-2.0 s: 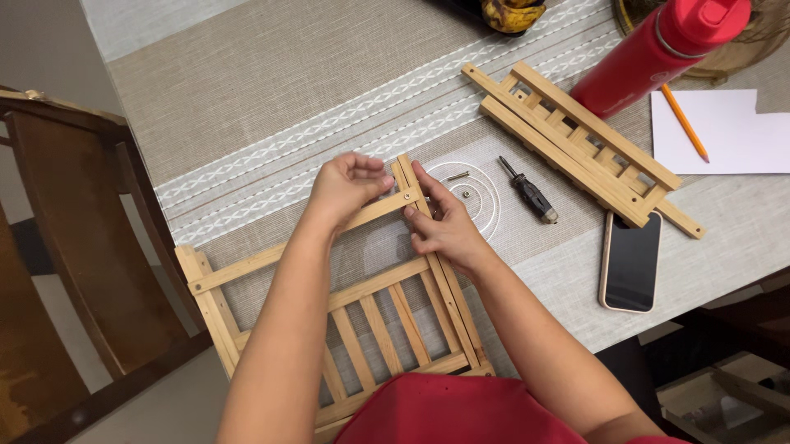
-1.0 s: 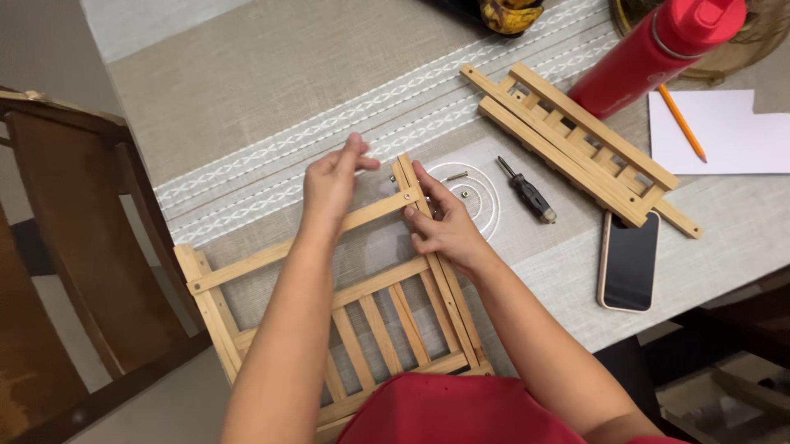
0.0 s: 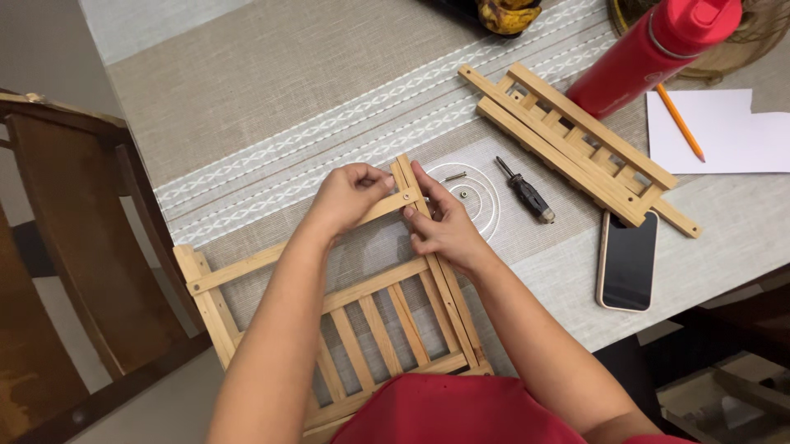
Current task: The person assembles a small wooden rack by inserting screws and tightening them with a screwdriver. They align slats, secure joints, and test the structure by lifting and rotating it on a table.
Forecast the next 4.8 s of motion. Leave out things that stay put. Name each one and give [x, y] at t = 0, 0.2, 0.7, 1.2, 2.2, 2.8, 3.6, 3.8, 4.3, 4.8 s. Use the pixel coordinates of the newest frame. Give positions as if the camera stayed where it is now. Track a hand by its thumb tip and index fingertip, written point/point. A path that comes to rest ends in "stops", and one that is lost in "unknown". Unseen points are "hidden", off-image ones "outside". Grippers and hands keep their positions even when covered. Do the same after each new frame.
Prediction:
wooden rack frame with slatted shelf: [348, 314] [346, 311] [347, 310] [347, 309] [348, 308] [349, 304] [352, 303] [354, 304] [363, 302] [350, 310]
left hand: [392, 181]/[388, 184] [390, 180]/[386, 182] [390, 181]/[391, 180] [391, 174]/[389, 189] [395, 180]/[392, 188] [402, 188]/[399, 182] [406, 189]/[401, 183] [406, 189]/[401, 184] [417, 183]/[412, 175] [424, 232]/[432, 233]
right hand: [404, 214]/[410, 163] [405, 211]/[410, 162] [405, 212]/[411, 164] [407, 213]/[412, 163] [410, 212]/[416, 165] [432, 228]/[440, 182] [538, 258]/[545, 236] [477, 214]/[479, 196] [473, 205]/[478, 196] [470, 219]/[459, 206]

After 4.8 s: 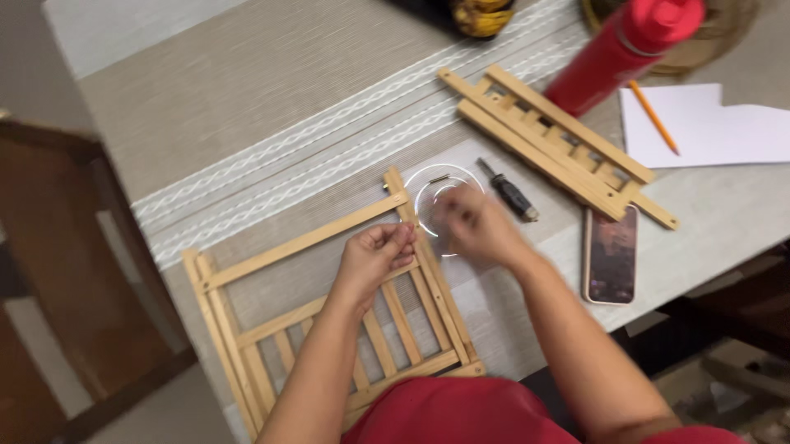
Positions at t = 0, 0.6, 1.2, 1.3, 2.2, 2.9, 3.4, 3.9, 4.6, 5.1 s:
wooden rack frame with slatted shelf: [336, 308] [314, 319] [312, 315] [307, 314] [252, 324] [253, 330] [254, 333] [299, 306] [282, 309] [282, 309]
metal screw: [438, 178] [367, 165] [200, 217] [203, 216] [195, 242] [202, 239] hidden hidden hidden hidden
small metal nut: hidden hidden hidden hidden hidden hidden hidden hidden [226, 258] [243, 241]
left hand: [405, 229]/[413, 230] [195, 315]/[207, 302] [219, 276]/[198, 278] [218, 276]/[200, 282] [196, 278]/[183, 290] [198, 280]/[181, 286] [197, 276]/[205, 280] [221, 270]/[219, 274] [194, 272]/[199, 253] [198, 259]/[211, 245]
right hand: [448, 214]/[437, 203] [367, 178]/[367, 172] [156, 228]/[159, 225] [162, 224]/[164, 223] [159, 244]/[153, 252] [175, 248]/[153, 258] [158, 249]/[156, 251] [214, 241]/[168, 248] [188, 271]/[191, 266] [203, 255]/[203, 245]

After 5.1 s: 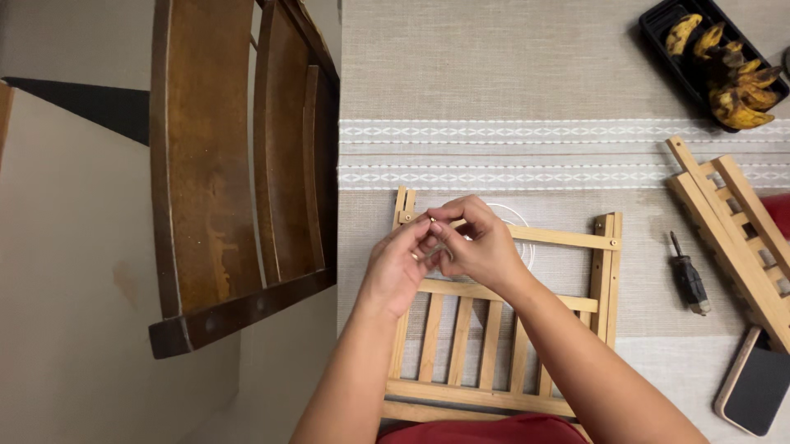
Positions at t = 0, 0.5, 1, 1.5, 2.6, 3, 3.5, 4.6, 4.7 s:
small metal nut: [432, 221] [428, 208] [425, 197] [423, 197] [424, 195] [425, 196] [424, 198] hidden hidden
left hand: [419, 225]/[432, 218] [424, 223]/[390, 186] [418, 227]/[401, 201] stops
right hand: [434, 226]/[434, 216] [450, 191]/[447, 187] [430, 201]/[431, 197] [427, 201]/[429, 197] [434, 195]/[430, 201] [435, 193]/[430, 210] [433, 198]/[429, 208] [428, 210]/[430, 208] [427, 210]/[429, 201]

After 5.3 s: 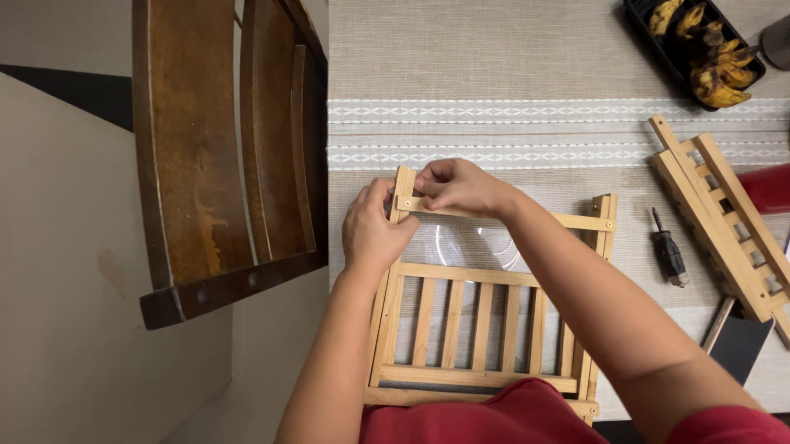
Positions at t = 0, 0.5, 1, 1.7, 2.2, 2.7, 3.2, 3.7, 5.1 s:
wooden rack frame with slatted shelf: [489, 295] [492, 296] [491, 293] [492, 294] [493, 300] [497, 309] [554, 277] [615, 232] [576, 221]
left hand: [412, 217]/[395, 191] [417, 216]/[397, 189] [415, 216]/[398, 186] [415, 216]/[399, 184] [409, 215]/[387, 179] [411, 314]/[383, 278] [429, 256]/[401, 213] [518, 262]/[495, 240] [475, 241]/[485, 237]
right hand: [422, 203]/[420, 194] [423, 209]/[420, 181] [424, 207]/[410, 183] [435, 180]/[412, 187] [575, 185]/[565, 174] [597, 306]/[628, 281] [715, 303]/[709, 285] [719, 397]/outside [508, 271]/[501, 236]

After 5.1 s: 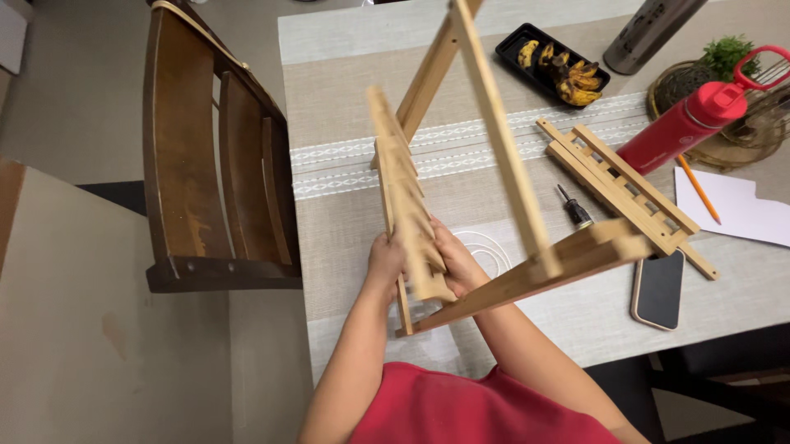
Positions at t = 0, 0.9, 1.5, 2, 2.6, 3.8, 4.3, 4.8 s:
wooden rack frame with slatted shelf: [463, 191] [461, 208] [477, 208] [485, 213] [489, 220] [480, 225] stops
left hand: [396, 219]/[408, 221] [403, 220]/[414, 236] [414, 219]/[427, 239] [411, 221]/[422, 228] [420, 226]/[434, 238] [418, 218]/[439, 227] [410, 218]/[431, 222] [410, 223]/[427, 219]
right hand: [428, 238]/[420, 219] [436, 224]/[426, 197] [440, 228]/[427, 207] [452, 224]/[438, 202] [450, 234]/[435, 211] [439, 234]/[432, 214] [439, 246]/[441, 210] [441, 246]/[438, 212]

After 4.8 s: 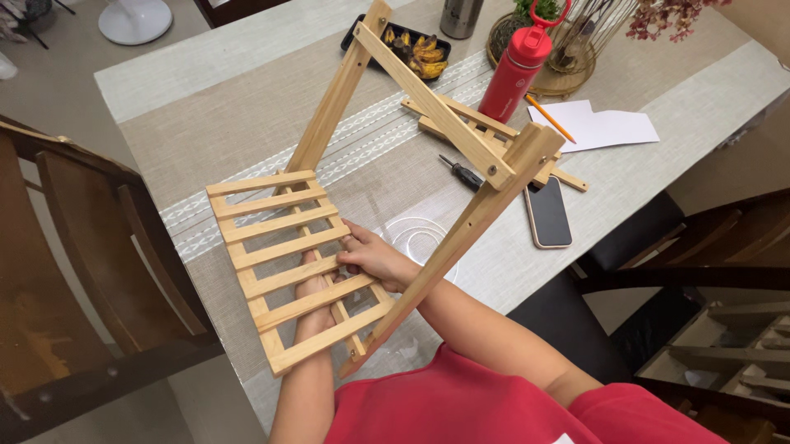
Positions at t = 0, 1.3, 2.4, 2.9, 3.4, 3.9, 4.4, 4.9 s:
wooden rack frame with slatted shelf: [370, 224] [370, 234] [277, 154] [249, 160] [182, 221] [197, 233] [210, 231] [266, 160]
left hand: [304, 243]/[321, 232] [308, 254]/[315, 243] [220, 215]/[226, 206] [207, 221]/[224, 216] [205, 219]/[206, 209] [215, 222]/[220, 219] [230, 219]/[231, 216] [220, 207]/[245, 196]
right hand: [337, 254]/[326, 222] [337, 269]/[330, 222] [321, 118]/[290, 140] [318, 227]/[297, 171] [358, 218]/[326, 187] [366, 234]/[334, 201] [352, 244]/[350, 227] [356, 201]/[369, 184]

